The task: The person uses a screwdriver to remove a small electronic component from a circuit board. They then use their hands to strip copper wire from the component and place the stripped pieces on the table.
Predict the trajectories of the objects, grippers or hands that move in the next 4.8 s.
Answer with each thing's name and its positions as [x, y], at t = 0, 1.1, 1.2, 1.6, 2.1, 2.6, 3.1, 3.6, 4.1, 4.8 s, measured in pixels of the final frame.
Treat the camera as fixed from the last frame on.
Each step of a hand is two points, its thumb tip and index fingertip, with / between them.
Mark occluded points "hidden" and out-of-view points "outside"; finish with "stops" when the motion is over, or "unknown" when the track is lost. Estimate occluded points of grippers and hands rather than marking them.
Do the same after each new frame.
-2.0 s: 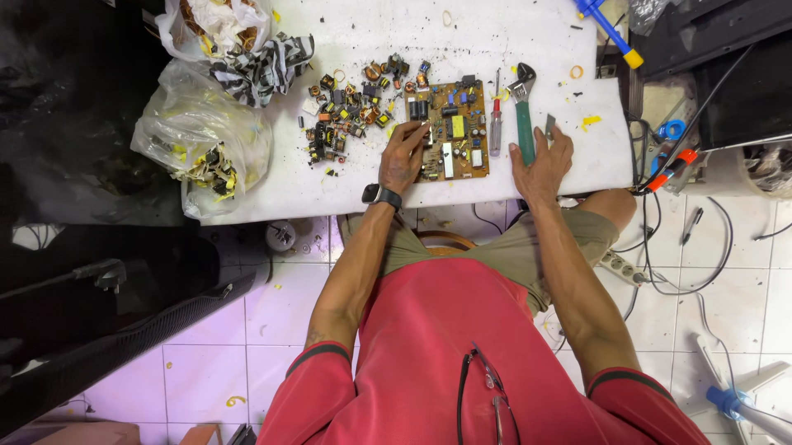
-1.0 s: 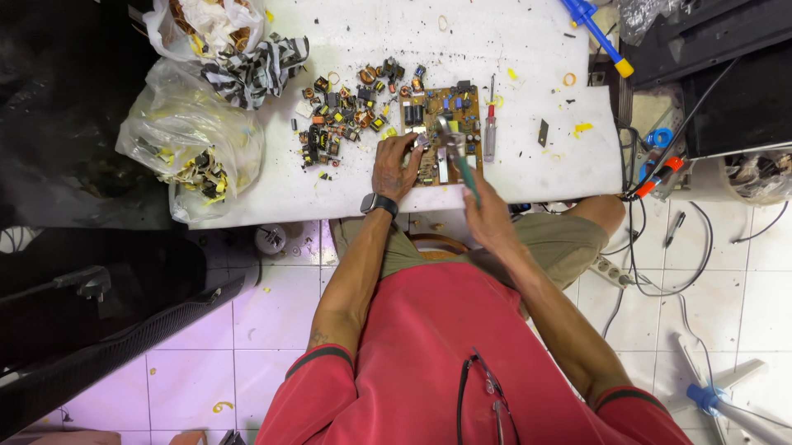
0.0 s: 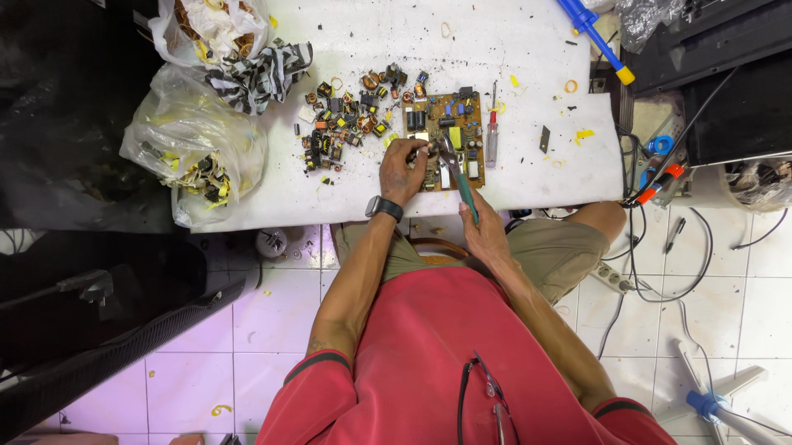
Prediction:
green-handled adjustable wrench: [460, 180] [451, 176] [453, 175] [450, 173] [457, 164] [476, 158] [514, 131] [518, 140] stops
screwdriver with clear red handle: [493, 124] [493, 124] [493, 124] [493, 124] [493, 124] [493, 124] [493, 124] [488, 120] [470, 157] [445, 172]
small copper coil component with yellow tape: [428, 148] [419, 151] [419, 151] [420, 148] [418, 147] [418, 145] [412, 144] [410, 138] [410, 143] [409, 147]
left hand: [423, 150]/[425, 144] [417, 160]/[414, 146] [417, 156]/[414, 144] [420, 154]/[415, 141] [420, 153]/[414, 143] [419, 152]/[413, 140] [415, 150]/[415, 139] [401, 148]/[408, 133] stops
right hand: [462, 200]/[462, 179] [451, 191]/[450, 170] [455, 190]/[453, 169] [448, 186]/[443, 163] [462, 183]/[459, 160] [479, 178]/[478, 154] [501, 142]/[509, 126] [477, 134]/[488, 127] [473, 165]/[467, 149] [452, 174]/[441, 163]

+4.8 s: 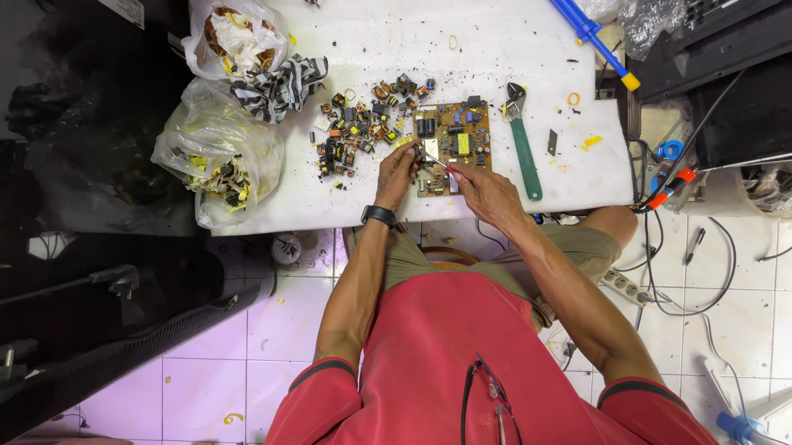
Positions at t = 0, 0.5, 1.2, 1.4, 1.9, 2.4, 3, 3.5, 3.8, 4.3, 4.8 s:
screwdriver with clear red handle: [453, 171] [452, 168] [460, 165] [460, 166] [460, 173] [458, 166] [467, 166] [472, 165] [460, 177] [464, 176] [466, 174]
small copper coil component with yellow tape: [420, 152] [419, 147] [427, 150] [429, 153] [423, 154] [421, 145] [423, 138] [424, 134] stops
left hand: [410, 152]/[418, 143] [415, 147]/[422, 140] [424, 149]/[431, 143] [423, 153]/[432, 148] [418, 149]/[428, 143] [417, 145]/[425, 139] [419, 138]/[425, 131] [420, 138]/[419, 132] [427, 139]/[423, 120] [420, 138]/[422, 129] [421, 138]/[423, 134]
right hand: [460, 174]/[450, 165] [460, 175]/[451, 164] [468, 178]/[453, 166] [468, 176]/[456, 168] [462, 180]/[453, 169] [463, 176]/[454, 162] [467, 175]/[459, 158] [477, 171]/[470, 156] [462, 183]/[457, 162] [462, 185]/[458, 163] [468, 185]/[462, 164]

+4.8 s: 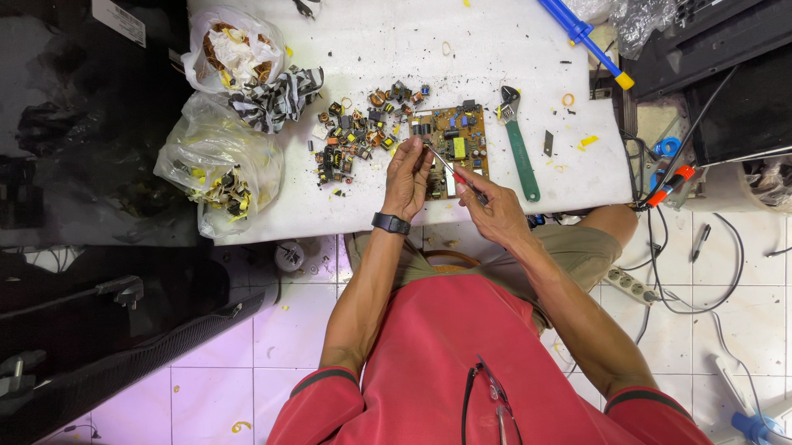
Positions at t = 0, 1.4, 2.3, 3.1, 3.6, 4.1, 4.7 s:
screwdriver with clear red handle: [459, 178] [450, 201] [470, 199] [560, 142] [554, 162] [554, 162] hidden
small dark cutter blade: [548, 143] [548, 143] [548, 143] [548, 143] [559, 133] [494, 156] [474, 165]
small copper coil component with yellow tape: [423, 141] [418, 144] [415, 140] [412, 156] [424, 153] [436, 159] [448, 164]
left hand: [416, 144]/[417, 140] [411, 138]/[419, 145] [408, 143]/[418, 140] [406, 162]/[410, 149] [414, 157]/[424, 141] [427, 157]/[439, 145] [439, 165]/[446, 150]
right hand: [461, 188]/[455, 168] [460, 186]/[451, 164] [473, 181]/[465, 159] [516, 151]/[524, 131] [553, 139]/[555, 134] [475, 164]/[468, 157] [470, 168]/[463, 160]

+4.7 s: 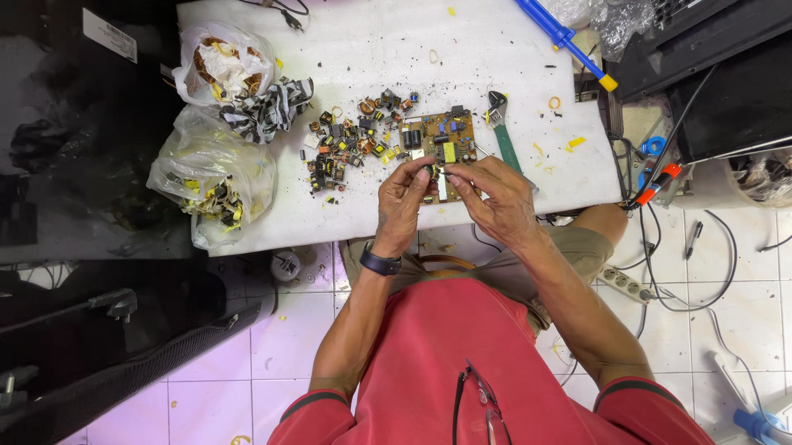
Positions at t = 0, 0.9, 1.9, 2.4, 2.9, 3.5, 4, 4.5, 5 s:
left hand: [424, 172]/[431, 157] [440, 178]/[443, 160] [432, 167]/[438, 152] stops
right hand: [453, 175]/[446, 167] [461, 177]/[454, 176] [460, 172]/[452, 165] [461, 171]/[454, 165] [462, 171]/[456, 163] [461, 171]/[451, 165] [457, 174]/[449, 165] [463, 172]/[450, 167] [466, 174]/[461, 163]

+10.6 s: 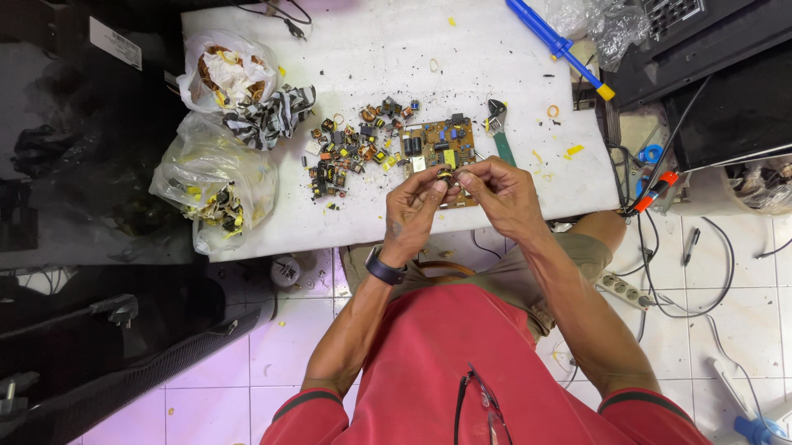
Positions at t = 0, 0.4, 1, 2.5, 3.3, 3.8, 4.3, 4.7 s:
left hand: [444, 185]/[447, 168] [440, 184]/[443, 167] [441, 190]/[448, 176] [431, 184]/[436, 168] [428, 183]/[434, 167] [422, 179]/[436, 168] [423, 183]/[431, 168] [435, 189]/[437, 175]

